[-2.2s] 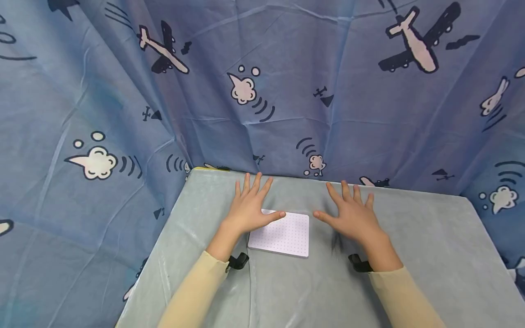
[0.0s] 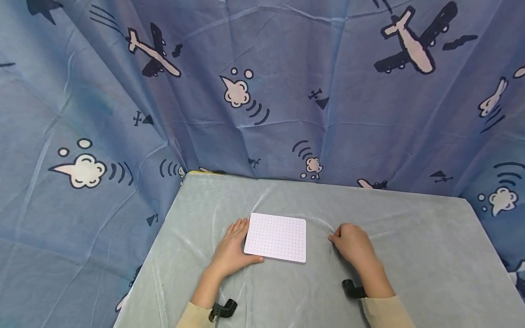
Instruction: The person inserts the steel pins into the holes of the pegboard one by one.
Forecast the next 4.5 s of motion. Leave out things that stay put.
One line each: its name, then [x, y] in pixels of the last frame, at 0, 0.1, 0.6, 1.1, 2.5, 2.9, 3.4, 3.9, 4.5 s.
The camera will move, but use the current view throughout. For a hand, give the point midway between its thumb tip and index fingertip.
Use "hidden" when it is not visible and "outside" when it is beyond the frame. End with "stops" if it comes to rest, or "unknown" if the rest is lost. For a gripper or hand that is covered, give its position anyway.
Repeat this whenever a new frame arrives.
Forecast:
thin steel pin: hidden hidden hidden [333, 230] [296, 231] stops
right hand: [342, 240] [342, 240] [344, 238] [343, 227] [305, 227] [303, 228] [303, 229] [310, 228] [336, 229]

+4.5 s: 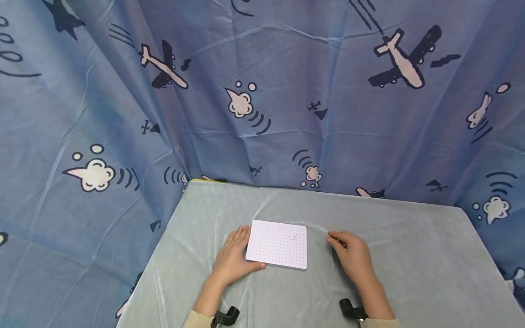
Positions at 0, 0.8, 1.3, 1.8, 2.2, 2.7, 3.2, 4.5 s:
thin steel pin: hidden hidden hidden hidden hidden [333, 255] [335, 251] [304, 240]
right hand: [336, 235] [346, 251] [344, 253] [346, 256] [344, 255] [346, 255] [345, 250] [315, 236]

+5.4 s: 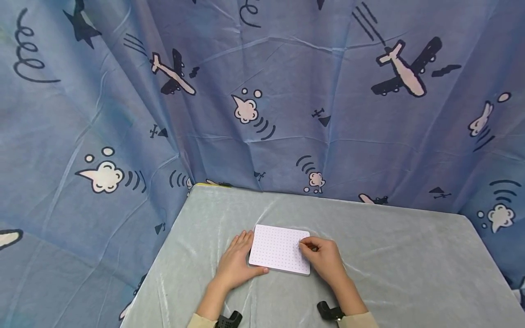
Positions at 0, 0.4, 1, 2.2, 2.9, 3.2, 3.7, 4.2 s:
right hand: [308, 245] [307, 245] [306, 246] [341, 245] [350, 257] [349, 259] stops

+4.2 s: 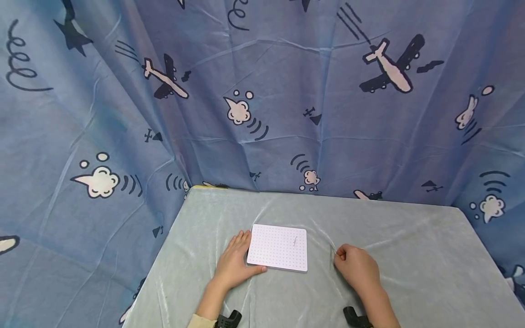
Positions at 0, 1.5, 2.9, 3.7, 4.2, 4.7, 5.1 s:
thin steel pin: [335, 258] [332, 246] [299, 243] stops
right hand: [347, 258] [343, 249] [308, 243] [307, 244] [315, 243] [332, 246] [338, 250]

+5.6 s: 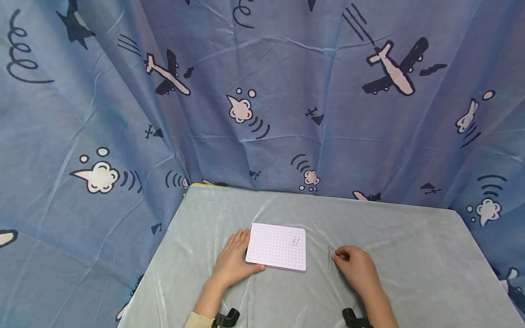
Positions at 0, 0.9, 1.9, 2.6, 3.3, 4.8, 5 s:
thin steel pin: [333, 257] [333, 254] [316, 242] [302, 242] stops
right hand: [342, 255] [344, 254] [325, 242] [313, 240] [309, 242] [328, 243] [334, 246]

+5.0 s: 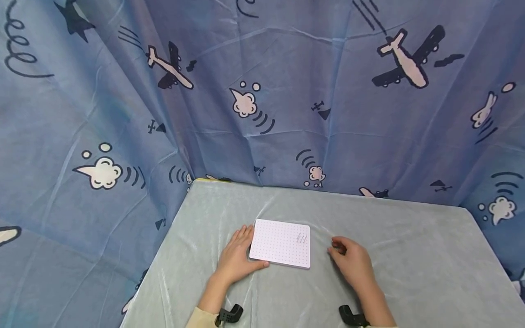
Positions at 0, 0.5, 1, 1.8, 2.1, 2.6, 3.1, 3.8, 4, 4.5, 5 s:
thin steel pin: hidden hidden [338, 254] [339, 253] [340, 251] [327, 244] [313, 241] [300, 241] stops
right hand: [339, 243] [348, 250] [349, 254] [351, 255] [352, 251] [337, 248] [322, 243] [309, 241] stops

